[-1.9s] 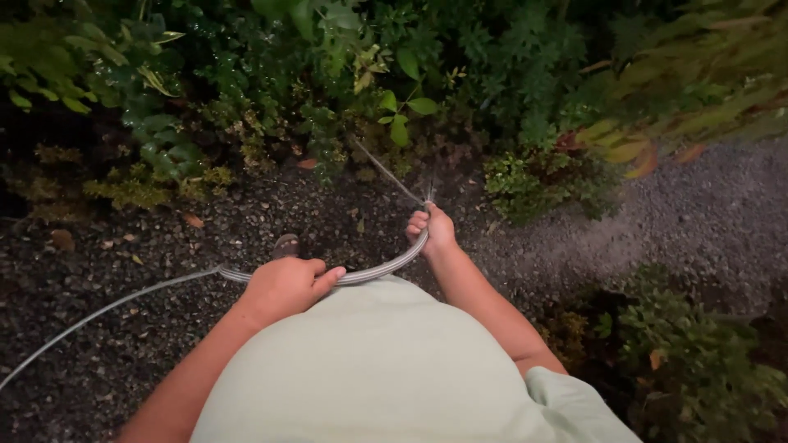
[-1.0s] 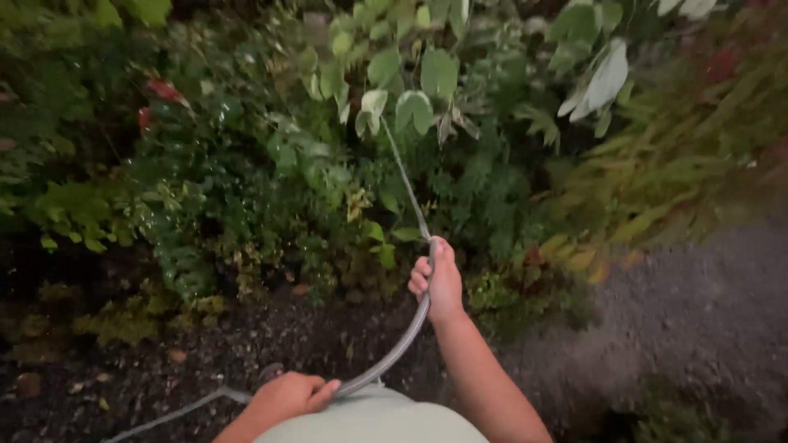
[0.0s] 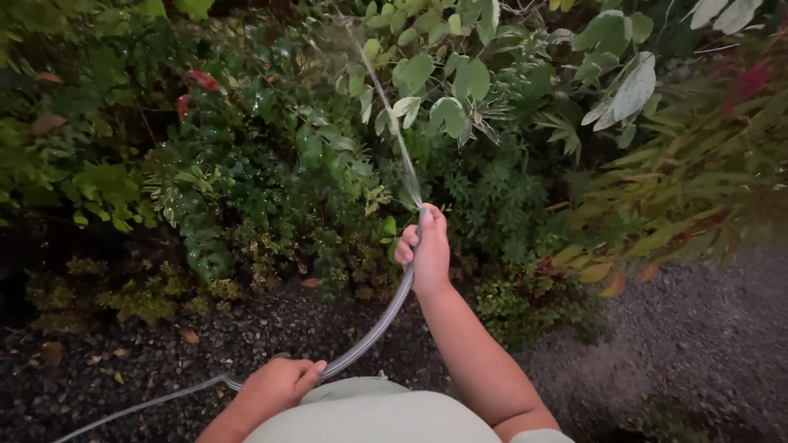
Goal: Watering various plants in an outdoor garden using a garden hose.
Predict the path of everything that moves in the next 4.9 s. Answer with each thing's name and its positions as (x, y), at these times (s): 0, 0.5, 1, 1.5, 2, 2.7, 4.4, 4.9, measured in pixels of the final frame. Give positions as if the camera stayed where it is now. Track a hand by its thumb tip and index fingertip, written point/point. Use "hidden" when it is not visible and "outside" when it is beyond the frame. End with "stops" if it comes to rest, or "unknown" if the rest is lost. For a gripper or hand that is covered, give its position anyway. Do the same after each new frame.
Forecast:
gray garden hose: (382, 325) (397, 318) (404, 323) (404, 327) (383, 295) (304, 228) (301, 240) (292, 251)
left hand: (325, 362)/(307, 395) (341, 349)/(327, 378) (349, 351)/(330, 380) (348, 355)/(332, 383) (299, 321)/(302, 334) (231, 291)/(212, 310) (167, 288)/(186, 274) unknown
right hand: (430, 213)/(420, 211) (467, 228)/(460, 221) (476, 232)/(468, 229) (475, 234)/(466, 230) (453, 195)/(447, 192) (389, 76)/(384, 84) (356, 121)/(352, 125) (359, 118)/(350, 131)

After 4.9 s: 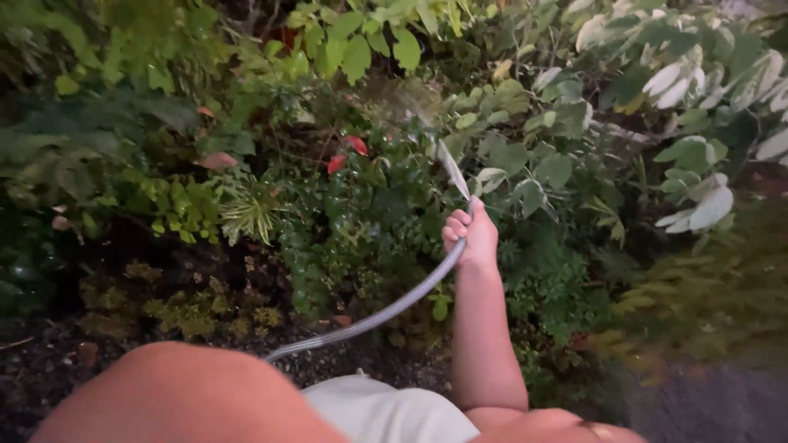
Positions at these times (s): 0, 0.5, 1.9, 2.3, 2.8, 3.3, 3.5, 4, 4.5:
gray garden hose: (394, 309) (431, 284) (393, 328) (391, 332) (389, 328) (393, 336) (392, 337) (396, 341) (400, 338)
right hand: (478, 200)/(471, 211) (487, 202)/(476, 218) (441, 187)/(437, 186) (430, 185)/(425, 184) (434, 187)/(430, 186) (436, 189)/(433, 188) (435, 190)/(432, 191) (425, 191)/(420, 188) (427, 190)/(423, 189)

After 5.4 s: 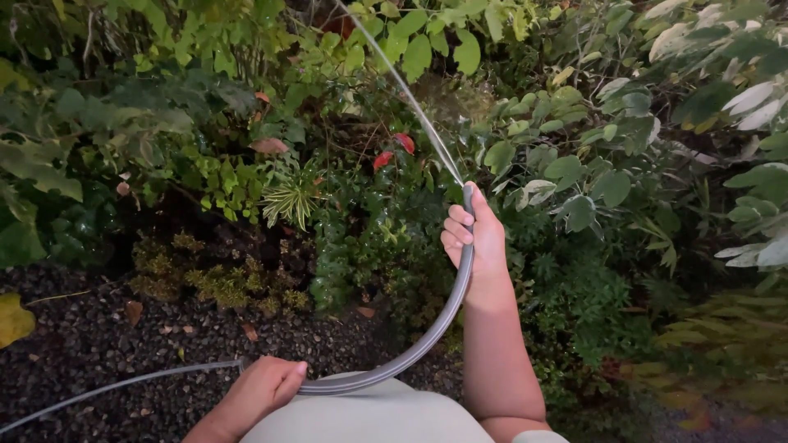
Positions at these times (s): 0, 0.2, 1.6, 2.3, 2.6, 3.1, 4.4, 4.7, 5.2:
gray garden hose: (428, 340) (428, 339) (383, 332) (391, 331) stops
left hand: (308, 364)/(283, 390) (308, 364)/(283, 391) (280, 378)/(273, 413) (288, 373)/(279, 405) stops
right hand: (474, 192)/(470, 192) (471, 189)/(467, 191) (412, 168)/(400, 164) (418, 168)/(405, 165) (418, 169)/(404, 167) (417, 169)/(404, 166) (426, 174)/(415, 170) (435, 175)/(423, 171) (428, 175)/(417, 171)

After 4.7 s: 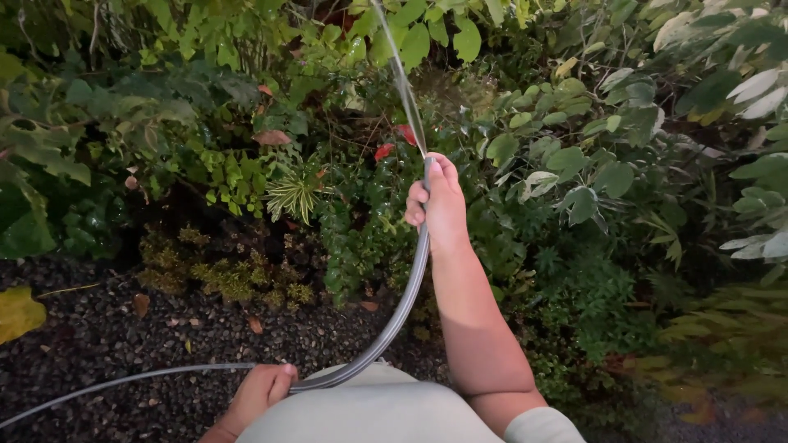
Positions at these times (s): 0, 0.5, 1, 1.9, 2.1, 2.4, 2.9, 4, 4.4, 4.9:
gray garden hose: (396, 321) (394, 322) (395, 323) (394, 321) (392, 321) (393, 320) (394, 320) (385, 315) stops
right hand: (436, 164)/(424, 160) (430, 164)/(418, 160) (420, 164)/(408, 162) (417, 164)/(406, 162) (416, 163)/(404, 161) (416, 164)/(404, 162) (421, 164)/(409, 163) (444, 163)/(435, 155) (444, 164)/(434, 157) (438, 166)/(427, 159)

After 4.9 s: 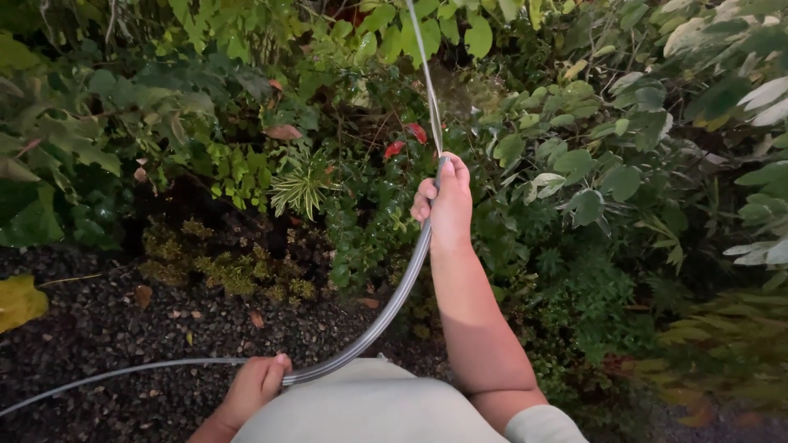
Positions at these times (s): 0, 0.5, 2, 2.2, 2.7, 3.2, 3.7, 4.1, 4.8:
gray garden hose: (388, 313) (394, 308) (526, 331) (531, 334) (536, 336) (521, 335) (523, 334) (528, 332) (521, 308)
left hand: (287, 354)/(283, 386) (293, 346)/(282, 375) (413, 363)/(402, 386) (416, 365)/(404, 392) (426, 363)/(413, 390) (417, 372)/(408, 399) (416, 370)/(403, 397) (419, 361)/(407, 388) (410, 332)/(394, 355)
right hand: (449, 166)/(439, 159) (459, 167)/(450, 162) (596, 209)/(586, 204) (596, 214)/(586, 209) (602, 214)/(593, 211) (576, 212)/(565, 207) (587, 216)/(579, 212) (605, 220)/(597, 214) (609, 202)/(601, 196)

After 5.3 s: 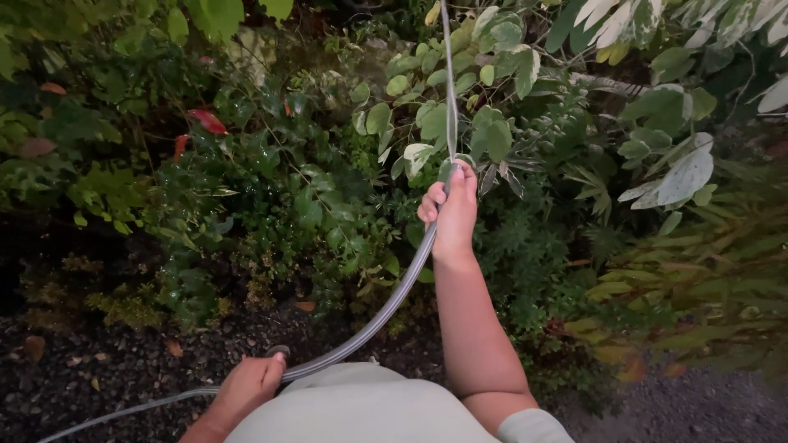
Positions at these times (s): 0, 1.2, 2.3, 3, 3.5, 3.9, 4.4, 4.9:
gray garden hose: (388, 309) (385, 314) (384, 315) (384, 315) (371, 303) (341, 264) (321, 248) (313, 245)
left hand: (284, 355)/(266, 384) (283, 360)/(266, 392) (284, 361)/(265, 393) (284, 359)/(266, 391) (276, 348)/(260, 377) (244, 307)/(232, 334) (221, 291)/(222, 312) (223, 287)/(202, 306)
right hand: (460, 170)/(451, 166) (455, 180)/(446, 175) (451, 183)/(444, 178) (451, 183)/(443, 177) (437, 171)/(429, 166) (415, 142)/(407, 139) (398, 132)/(394, 129) (387, 120)/(383, 118)

